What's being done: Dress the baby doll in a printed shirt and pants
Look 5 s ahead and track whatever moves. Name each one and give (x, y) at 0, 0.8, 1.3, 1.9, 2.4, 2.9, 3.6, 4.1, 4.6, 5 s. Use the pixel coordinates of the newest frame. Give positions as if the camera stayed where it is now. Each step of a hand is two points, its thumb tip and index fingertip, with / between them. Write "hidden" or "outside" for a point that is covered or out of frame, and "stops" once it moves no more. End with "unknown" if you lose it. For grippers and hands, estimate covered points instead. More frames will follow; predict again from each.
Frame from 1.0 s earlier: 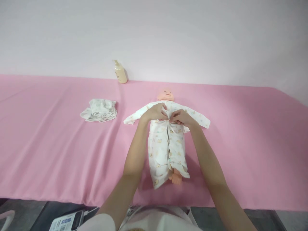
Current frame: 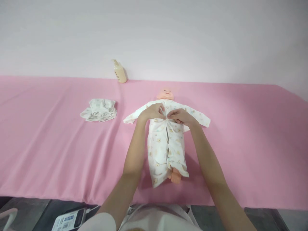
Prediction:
left hand: (166, 120)/(164, 113) (153, 88)/(156, 91) (164, 101)/(165, 101) (166, 100)/(166, 101) (165, 99)/(166, 101) (166, 101)/(169, 100) (164, 109)/(167, 103) (168, 106)/(169, 102) (166, 119)/(169, 114) (165, 118)/(168, 114)
right hand: (169, 118)/(168, 118) (193, 93)/(188, 95) (167, 100)/(165, 100) (170, 101)/(170, 99) (171, 102)/(170, 98) (168, 101)/(167, 98) (170, 109)/(168, 106) (170, 104)/(169, 99) (172, 120)/(170, 121) (172, 122)/(173, 123)

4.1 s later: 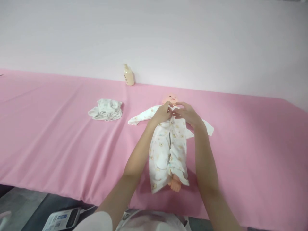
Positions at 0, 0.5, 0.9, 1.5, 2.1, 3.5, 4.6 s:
printed long-sleeved baby shirt: (171, 120) (171, 118) (171, 118) (171, 117) (174, 120) (190, 123) (190, 123)
left hand: (173, 112)/(174, 108) (170, 124)/(173, 119) (169, 123)/(172, 119) (169, 122)/(172, 119) (173, 117)/(170, 114) (168, 137)/(162, 124) (167, 155)/(162, 142)
right hand: (175, 110)/(174, 105) (176, 125)/(174, 127) (176, 127)/(177, 129) (172, 125)/(176, 126) (184, 117)/(183, 115) (168, 132)/(173, 121) (175, 155)/(179, 141)

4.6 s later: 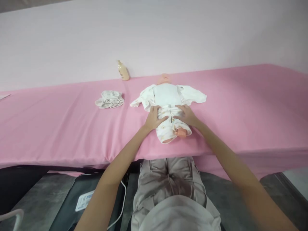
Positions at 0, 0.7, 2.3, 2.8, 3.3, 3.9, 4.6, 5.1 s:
printed baby pants: (171, 123) (171, 127) (175, 183) (170, 211) (183, 178) (175, 160) (186, 167) (191, 154)
left hand: (166, 118)/(161, 109) (174, 142)/(164, 120) (168, 185)/(165, 181) outside/(168, 194) (158, 175)/(149, 169) (152, 143)/(145, 139) (183, 169)/(172, 144) (185, 195)/(185, 175)
right hand: (173, 118)/(175, 108) (174, 140)/(178, 115) (186, 220)/(181, 182) outside (207, 161)/(219, 167) (201, 134)/(203, 133) (199, 148)/(194, 143) (211, 105)/(206, 98)

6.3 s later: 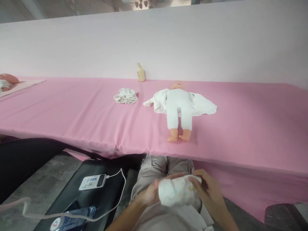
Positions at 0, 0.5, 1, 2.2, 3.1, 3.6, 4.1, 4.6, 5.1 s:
printed long-sleeved baby shirt: (194, 104) (194, 104) (194, 104) (187, 100) (190, 103) (191, 104) (196, 104) (194, 106) hidden
printed baby pants: (178, 191) (158, 154) (122, 109) stops
left hand: (156, 182)/(182, 176) (153, 150)/(153, 143) (122, 112)/(119, 111) (163, 99)/(163, 96) (154, 97)/(156, 95) (153, 99)/(155, 94) (177, 92)/(172, 91) (177, 92)/(169, 90) unknown
right hand: (190, 177)/(191, 182) (208, 160)/(204, 158) (208, 158)/(206, 159) (162, 99)/(162, 96) (173, 92)/(173, 86) (176, 89)/(176, 84) (176, 89)/(178, 84) (197, 99)/(193, 96) unknown

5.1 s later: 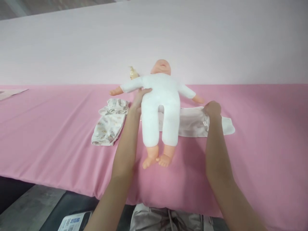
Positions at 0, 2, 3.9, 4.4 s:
printed long-sleeved baby shirt: hidden (190, 121) (201, 141) (182, 118)

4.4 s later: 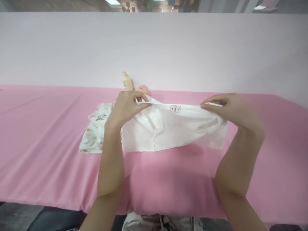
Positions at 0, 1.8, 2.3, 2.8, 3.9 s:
printed long-sleeved baby shirt: (173, 126) hidden hidden outside outside

